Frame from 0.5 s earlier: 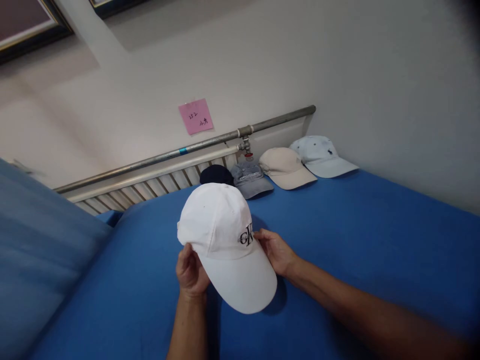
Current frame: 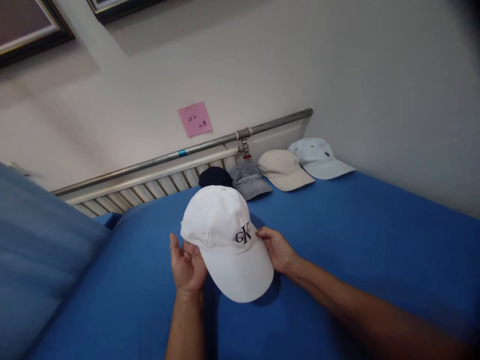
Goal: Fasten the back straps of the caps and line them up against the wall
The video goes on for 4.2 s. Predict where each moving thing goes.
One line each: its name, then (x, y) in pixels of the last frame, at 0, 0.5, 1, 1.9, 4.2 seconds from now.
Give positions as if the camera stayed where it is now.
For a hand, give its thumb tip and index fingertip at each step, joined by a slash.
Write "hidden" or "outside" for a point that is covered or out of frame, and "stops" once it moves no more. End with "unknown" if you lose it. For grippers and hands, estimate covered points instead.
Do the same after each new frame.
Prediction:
white CK baseball cap: (225, 238) (242, 211) (212, 201) (180, 203) (184, 198)
left hand: (175, 231)/(191, 221) (239, 246)/(238, 233) (210, 237)/(206, 226) (179, 225)/(176, 219) (179, 217)/(174, 217)
right hand: (255, 234)/(252, 234) (268, 216)/(266, 217) (263, 219)/(259, 221) (244, 225)/(243, 231) (236, 243)/(234, 242)

